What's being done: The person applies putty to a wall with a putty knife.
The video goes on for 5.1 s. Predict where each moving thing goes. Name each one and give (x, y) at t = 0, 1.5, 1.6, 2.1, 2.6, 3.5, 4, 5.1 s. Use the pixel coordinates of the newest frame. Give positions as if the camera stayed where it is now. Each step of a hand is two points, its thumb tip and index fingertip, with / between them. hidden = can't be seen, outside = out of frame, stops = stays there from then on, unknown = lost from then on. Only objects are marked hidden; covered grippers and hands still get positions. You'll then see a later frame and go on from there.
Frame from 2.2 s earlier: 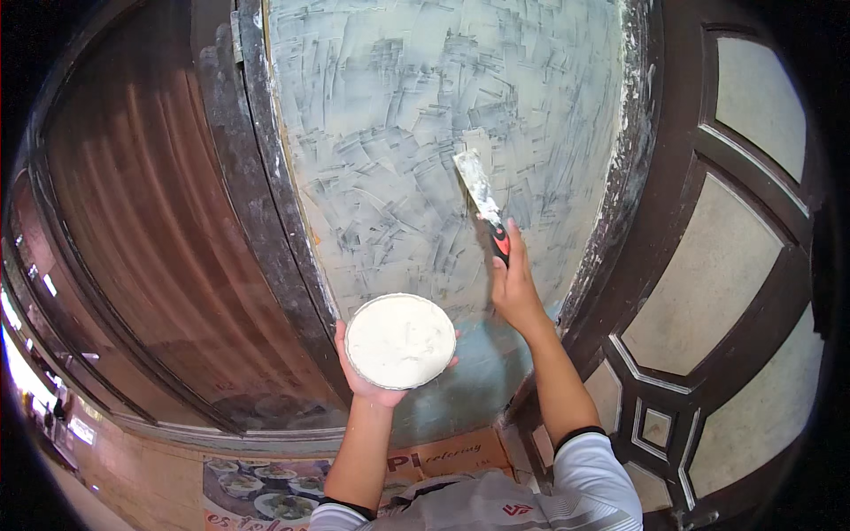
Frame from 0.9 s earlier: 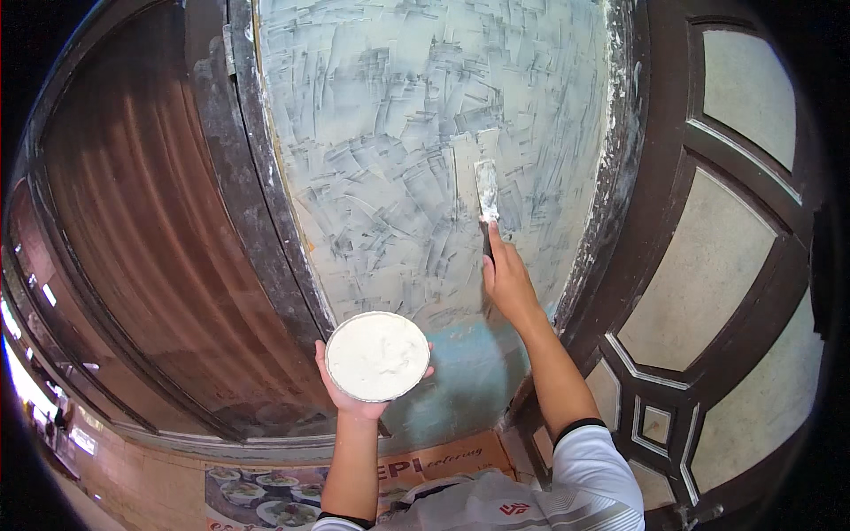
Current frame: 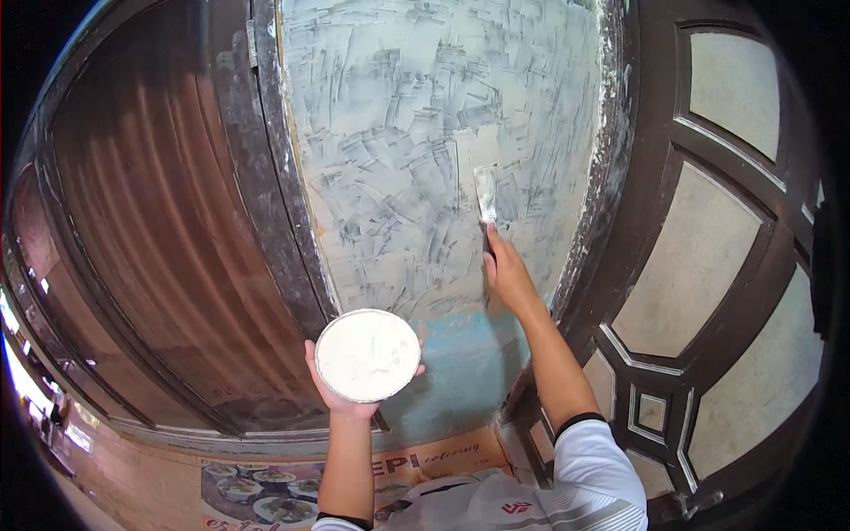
putty knife with red and black handle: (487, 215) (487, 234) (491, 243) (480, 255) (469, 246) (469, 181) (475, 220) (467, 241)
round tub of white putty: (367, 356) (355, 377) (354, 378) (350, 384) (347, 390) (347, 390) (342, 392) (351, 396)
left hand: (304, 342)/(369, 312) (295, 365)/(356, 334) unknown
right hand: (485, 258)/(491, 222) (483, 271)/(490, 241) (488, 282)/(495, 252) (477, 291)/(481, 263) (469, 285)/(472, 259) (470, 228)/(474, 196) (472, 265)/(477, 238) (465, 278)/(468, 252)

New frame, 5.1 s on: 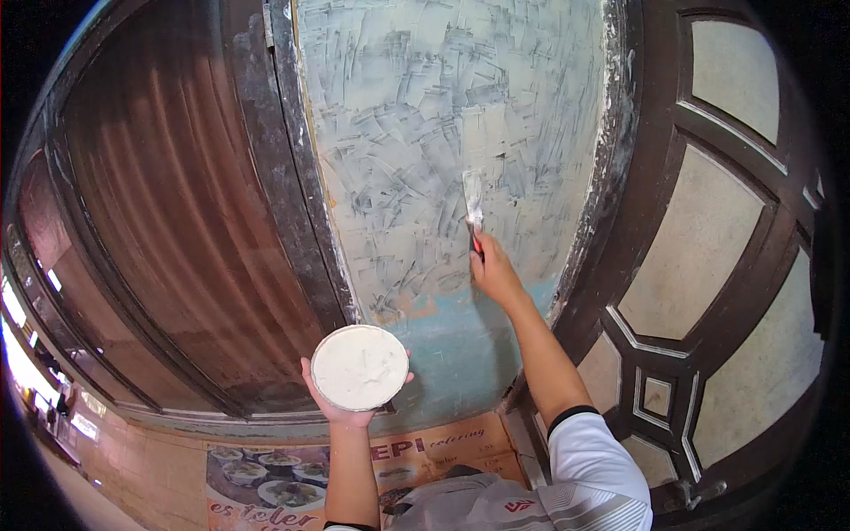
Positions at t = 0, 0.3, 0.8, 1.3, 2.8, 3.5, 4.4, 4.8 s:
putty knife with red and black handle: (475, 219) (475, 228) (482, 230) (487, 235) (488, 157) (490, 180) (496, 250) (502, 182)
right hand: (473, 255)/(476, 230) (473, 266)/(478, 242) (474, 270)/(482, 245) (482, 271)/(491, 236) (486, 203)/(493, 169) (487, 225)/(494, 195) (490, 284)/(496, 255) (498, 226)/(505, 200)

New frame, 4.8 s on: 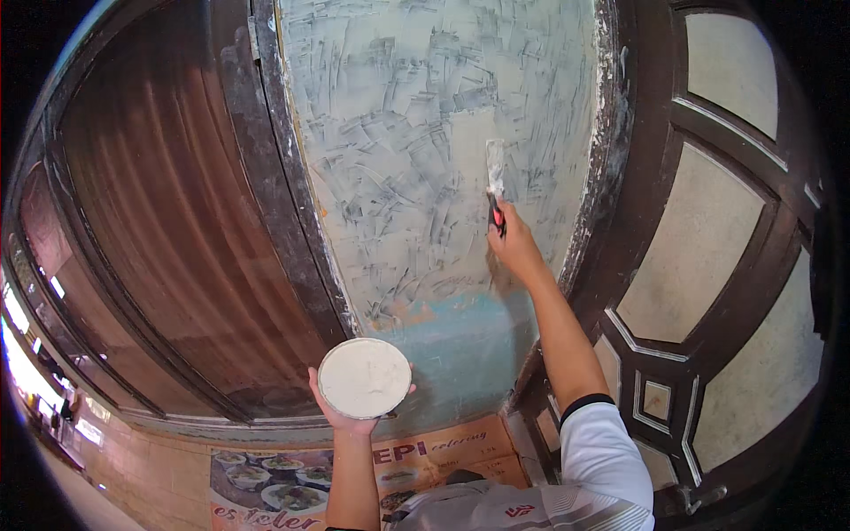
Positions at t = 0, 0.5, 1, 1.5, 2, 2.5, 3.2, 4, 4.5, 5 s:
putty knife with red and black handle: (495, 187) (483, 316) (499, 348) (534, 335) (522, 330) (500, 211) (498, 215) (495, 210) (497, 231) (493, 237)
round tub of white putty: (364, 378) (383, 372) (419, 362) (449, 370) (461, 369) (415, 374) (395, 382) (396, 385) stops
left hand: (306, 369)/(362, 341) (325, 362)/(379, 334) (358, 354)/(413, 322) (386, 363)/(447, 329) (397, 360)/(459, 327) (356, 368)/(413, 334) (340, 378)/(389, 343) (338, 382)/(389, 347) unknown
right hand: (492, 232)/(499, 204) (509, 345)/(502, 323) (527, 355)/(519, 341) (567, 330)/(556, 324) (559, 318)/(538, 332) (509, 251)/(518, 215) (499, 255)/(506, 222) (491, 251)/(500, 219) (490, 265)/(498, 233) (489, 273)/(497, 242)

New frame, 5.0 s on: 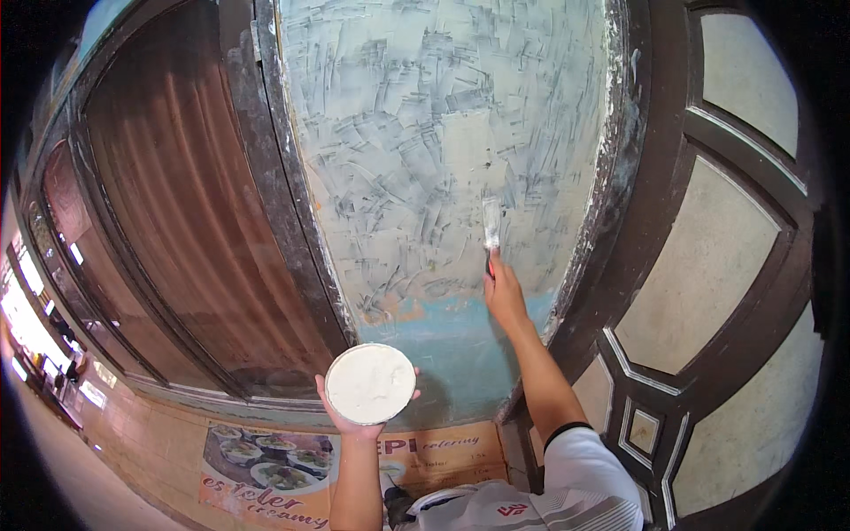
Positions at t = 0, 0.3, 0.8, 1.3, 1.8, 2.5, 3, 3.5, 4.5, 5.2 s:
putty knife with red and black handle: (493, 242) (497, 214) (492, 220) (473, 294) (466, 359) (465, 344) (472, 340) (505, 238) (492, 248) (493, 211)
round tub of white putty: (371, 384) (370, 384) (373, 380) (379, 374) (398, 371) (414, 367) (416, 363) (415, 367) hidden (384, 384)
left hand: (313, 376)/(367, 346) (314, 374)/(368, 345) (318, 371)/(372, 343) (325, 365)/(378, 337) (340, 364)/(388, 335) (355, 355)/(412, 328) (358, 348)/(416, 324) (357, 352)/(420, 328) unknown
right hand: (486, 278)/(496, 247) (487, 260)/(499, 225) (484, 262)/(496, 228) (498, 331)/(487, 303) (518, 366)/(486, 354) (499, 351)/(488, 339) (511, 344)/(495, 333) (509, 279)/(516, 251) (491, 279)/(500, 248) (487, 253)/(496, 220)

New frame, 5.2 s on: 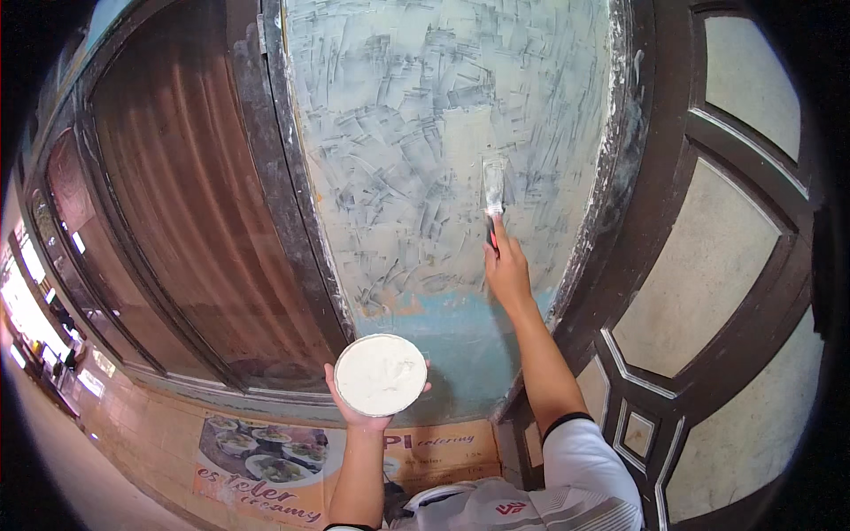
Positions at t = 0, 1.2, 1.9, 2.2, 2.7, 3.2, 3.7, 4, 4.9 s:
putty knife with red and black handle: (494, 207) (499, 209) (493, 269) (498, 226) (476, 336) (475, 353) (461, 340) (449, 329) (412, 262)
round tub of white putty: (380, 376) (385, 376) (383, 381) (382, 379) (391, 375) (400, 371) (386, 357) (370, 349) (340, 302)
left hand: (324, 364)/(380, 336) (326, 365)/(385, 337) (324, 372)/(382, 343) (326, 370)/(382, 342) (337, 364)/(389, 338) (345, 357)/(401, 331) (333, 342)/(385, 316) (312, 334)/(367, 308) (267, 294)/(342, 255)
right hand: (487, 249)/(497, 216) (489, 251)/(500, 221) (485, 297)/(494, 270) (488, 269)/(499, 238) (502, 358)/(490, 338) (506, 373)/(493, 353) (484, 362)/(476, 343) (464, 346)/(466, 330) (448, 278)/(428, 251)

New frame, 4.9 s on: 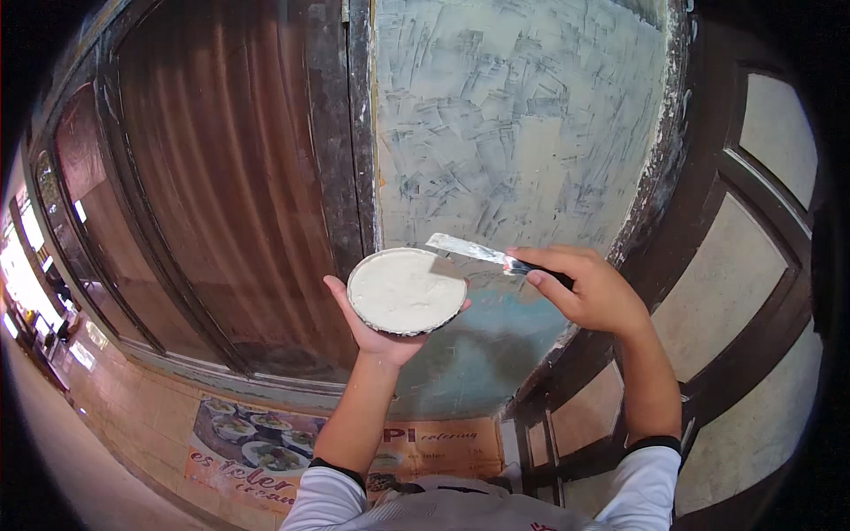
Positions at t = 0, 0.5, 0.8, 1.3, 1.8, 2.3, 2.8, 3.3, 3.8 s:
putty knife with red and black handle: (501, 259) (487, 274) (495, 284) (510, 301) (537, 298) (543, 290) (539, 289) (558, 250) (555, 215)
round tub of white putty: (406, 292) (428, 288) (429, 286) (432, 291) (435, 298) (443, 294) (449, 296) (456, 288) (458, 269)
left hand: (324, 278)/(411, 243) (341, 268)/(432, 237) (346, 264)/(438, 236) (353, 265)/(436, 241) (356, 271)/(442, 244) (361, 266)/(451, 241) (370, 264)/(458, 242) (375, 255)/(468, 229) (374, 234)/(471, 208)
right hand: (536, 277)/(517, 249) (519, 282)/(498, 267) (527, 285)/(506, 271) (550, 308)/(532, 294) (571, 302)/(555, 290) (575, 296)/(561, 285) (572, 294)/(559, 282) (593, 253)/(572, 264) (596, 249)/(580, 216)

